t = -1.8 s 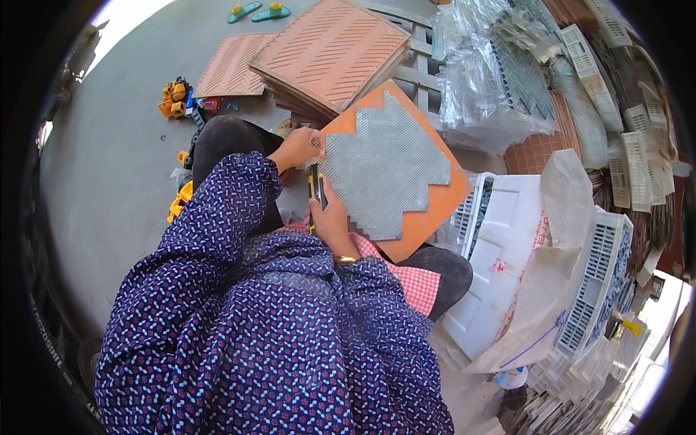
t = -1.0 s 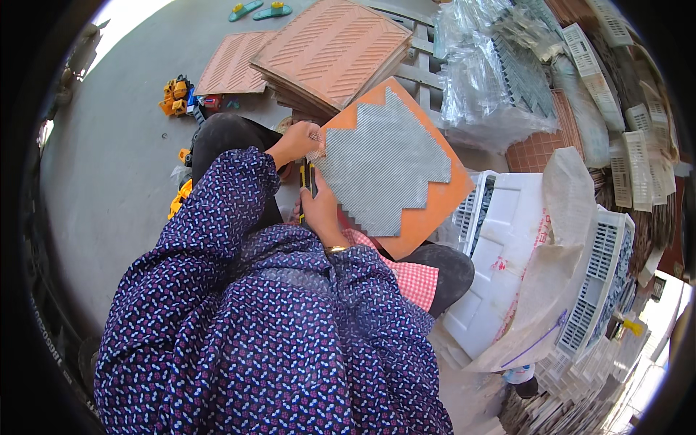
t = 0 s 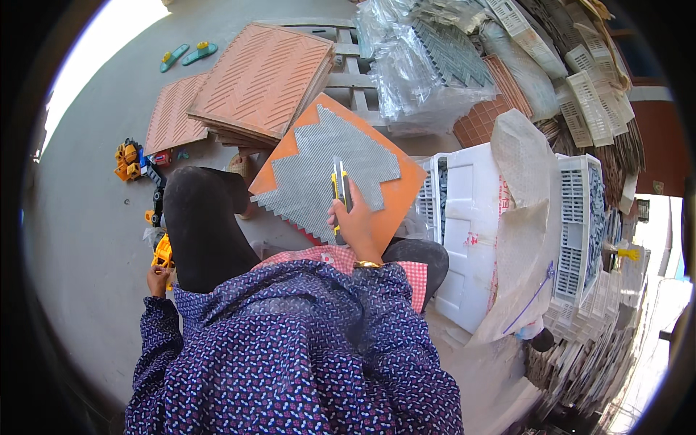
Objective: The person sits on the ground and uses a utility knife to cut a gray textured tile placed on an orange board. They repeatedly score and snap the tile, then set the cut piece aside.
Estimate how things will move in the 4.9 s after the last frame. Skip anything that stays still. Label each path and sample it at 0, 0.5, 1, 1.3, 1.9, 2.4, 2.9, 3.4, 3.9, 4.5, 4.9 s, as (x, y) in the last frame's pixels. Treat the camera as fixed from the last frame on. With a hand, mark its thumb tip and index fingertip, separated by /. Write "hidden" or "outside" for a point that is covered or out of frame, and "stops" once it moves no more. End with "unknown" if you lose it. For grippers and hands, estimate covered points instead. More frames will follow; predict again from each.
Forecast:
yellow and black utility knife: (340, 196) (513, 228) (511, 270) (515, 280) stops
clear plastic film sheet: hidden hidden hidden hidden hidden hidden (398, 202) (417, 208) (418, 153) (339, 180) (330, 175)
small white mesh scrap: (180, 216) (151, 235) hidden hidden hidden hidden hidden hidden hidden hidden hidden
left hand: (167, 268)/(165, 264) (156, 242)/(157, 240) (240, 157)/(243, 145) (304, 230)/(318, 199) (301, 223)/(315, 200) (293, 220)/(309, 206) (294, 223)/(310, 210) (391, 215)/(415, 179) (359, 141)/(359, 138) (316, 128)/(320, 115) (305, 118)/(299, 98)
right hand: (337, 202)/(347, 180) (508, 229)/(517, 227) (512, 267)/(524, 268) (419, 231)/(427, 219) (347, 217)/(350, 217) (410, 215)/(404, 209) (396, 220)/(398, 213) (417, 209)/(421, 198) (483, 166)/(484, 165) (343, 190)/(351, 159) (337, 203)/(345, 173)

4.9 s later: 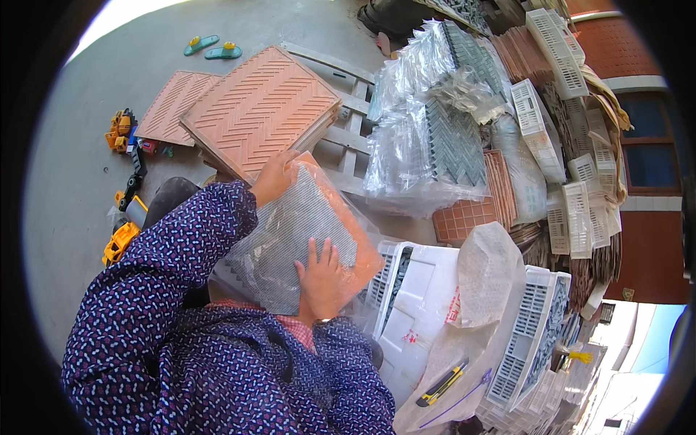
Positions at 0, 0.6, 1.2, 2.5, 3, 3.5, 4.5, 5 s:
gray herringbone mosaic tile sheet: (291, 237) (291, 237) (291, 237) (291, 237) (291, 237) (291, 237) (317, 235) (460, 310)
clear plastic film sheet: (299, 237) (291, 233) (294, 231) (293, 233) (296, 233) (298, 234) (313, 235) (520, 330)
left hand: (295, 173)/(296, 150) (251, 236)/(248, 218) (247, 218)/(248, 189) (266, 251)/(271, 217) unknown
right hand: (298, 264)/(313, 240) (293, 282)/(306, 261) (279, 281)/(294, 261) (294, 247)/(317, 229) (346, 247)/(371, 238) (305, 295)/(307, 295) (356, 305)/(353, 302) (360, 283)/(382, 249)

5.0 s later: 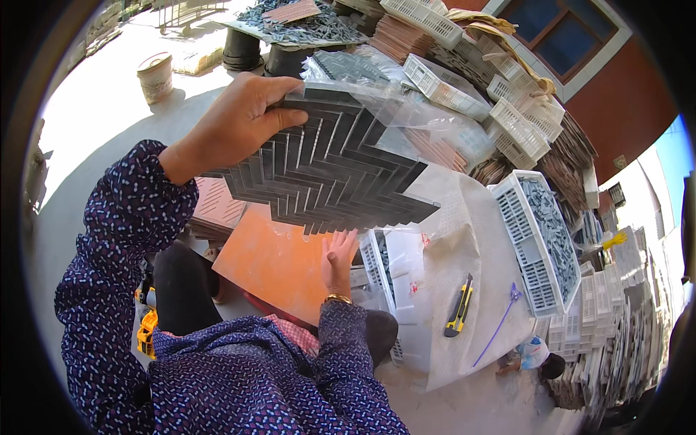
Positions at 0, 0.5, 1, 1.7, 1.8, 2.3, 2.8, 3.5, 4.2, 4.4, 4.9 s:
gray herringbone mosaic tile sheet: (321, 163) (310, 185) (356, 158) (368, 130) stops
clear plastic film sheet: (364, 147) (325, 170) (358, 157) (365, 138) stops
left hand: (301, 118)/(298, 94) (267, 147)/(263, 145) (319, 136)/(320, 138) (279, 186)/(284, 188) (261, 222)/(266, 223) (254, 250)/(257, 244) (252, 250)/(256, 242) (250, 246)/(254, 238) (236, 237)/(238, 231) (229, 240)/(231, 236) (242, 282)/(245, 277)
right hand: (329, 251)/(343, 228) (333, 238)/(335, 233) (392, 167)/(400, 164) (341, 163)/(357, 151) (344, 166)/(355, 153) (355, 160)/(360, 149) (357, 157)/(360, 146) (363, 162)/(367, 148) (383, 310)/(390, 303) (388, 329)/(384, 326) (373, 322)/(374, 319)

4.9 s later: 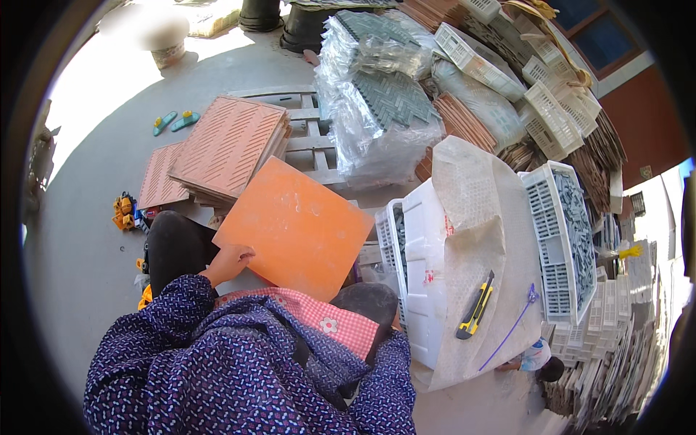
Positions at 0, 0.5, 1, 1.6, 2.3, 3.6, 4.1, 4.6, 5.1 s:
gray mosaic tile sheet with untrimmed mesh: hidden hidden hidden (235, 157) (235, 157) (235, 154) (241, 154) (232, 148) (231, 143)
pink herringbone mold tray: (228, 145) (227, 145) (224, 146) (173, 130) (156, 170) (163, 176) stops
left hand: (248, 255)/(252, 250) (216, 183)/(217, 187) (220, 174)/(226, 180) (169, 146)/(172, 146) (153, 188)/(155, 188) (216, 179)/(208, 172) (236, 187)/(235, 193) (221, 166)/(227, 175) (224, 154)/(227, 153)
right hand: (383, 301)/(384, 298) (394, 280)/(400, 271) (400, 280)/(405, 273) (402, 281)/(406, 276) (405, 282)/(410, 277) (405, 286)/(409, 283) (404, 288)/(409, 283) (399, 285)/(404, 281) (399, 285)/(404, 281)

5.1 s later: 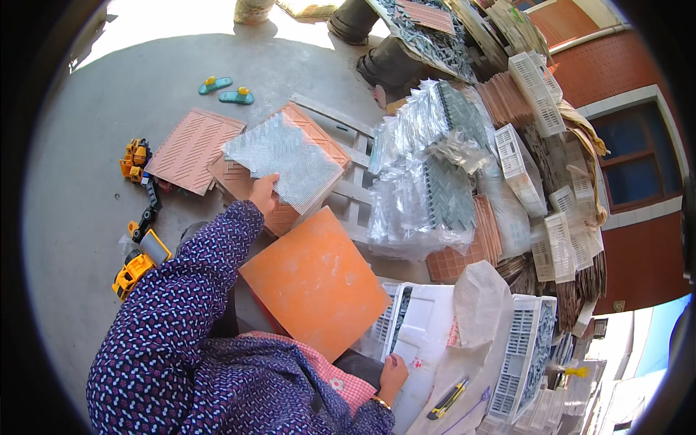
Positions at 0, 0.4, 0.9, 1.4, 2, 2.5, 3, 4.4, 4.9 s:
yellow and black utility knife: (447, 399) (447, 399) (447, 399) (447, 399) (447, 399) (455, 393) (310, 305) (271, 283) (331, 302)
gray mosaic tile sheet with untrimmed mesh: (283, 159) (311, 208) (321, 282) (327, 282) (322, 283) (324, 283) (328, 277) (330, 283) (322, 278)
left hand: (275, 172)/(276, 170) (292, 220)/(296, 208) (308, 318)/(311, 319) (290, 274)/(294, 257) (261, 262)/(256, 252) (265, 253)/(263, 253) (276, 240)/(274, 240) (278, 238)/(275, 240) (237, 264)/(236, 264)
right hand: (388, 357)/(392, 354) (387, 357)/(392, 354) (383, 356)/(390, 354) (355, 321)/(370, 318) (384, 333)/(407, 326) (449, 393)/(465, 392) (311, 297)/(324, 272) (276, 288)/(281, 265) (328, 291)/(334, 287)

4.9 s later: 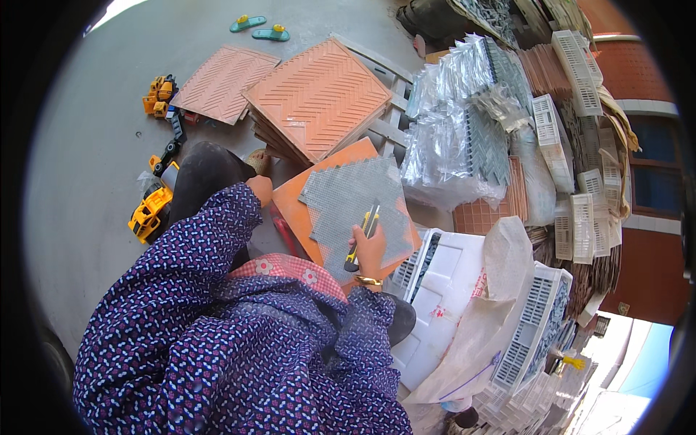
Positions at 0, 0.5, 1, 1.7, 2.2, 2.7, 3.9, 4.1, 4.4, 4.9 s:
yellow and black utility knife: (363, 236) (404, 236) (371, 260) (347, 184) (346, 184) (346, 196) (336, 214) (331, 209) (328, 208) (315, 209)
gray mosaic tile sheet with untrimmed mesh: (353, 212) (351, 215) (339, 215) (347, 224) (345, 225) (344, 224) (360, 216) (357, 213) (361, 216) (350, 215)
left hand: (265, 193)/(263, 193) (296, 212)/(293, 211) (315, 150)/(311, 148) (331, 179)/(328, 178) (333, 174)/(332, 176) (335, 175)/(331, 176) (337, 177)/(336, 175) (338, 179)/(337, 177) (341, 176)/(339, 175) (337, 154)/(335, 154)
right hand: (359, 227)/(364, 223) (394, 238)/(407, 229) (367, 268)/(370, 267) (347, 198)/(355, 173) (351, 195)/(351, 172) (349, 207)/(352, 186) (334, 215)/(343, 196) (330, 212)/(342, 193) (327, 209)/(339, 191) (314, 211)/(327, 194)

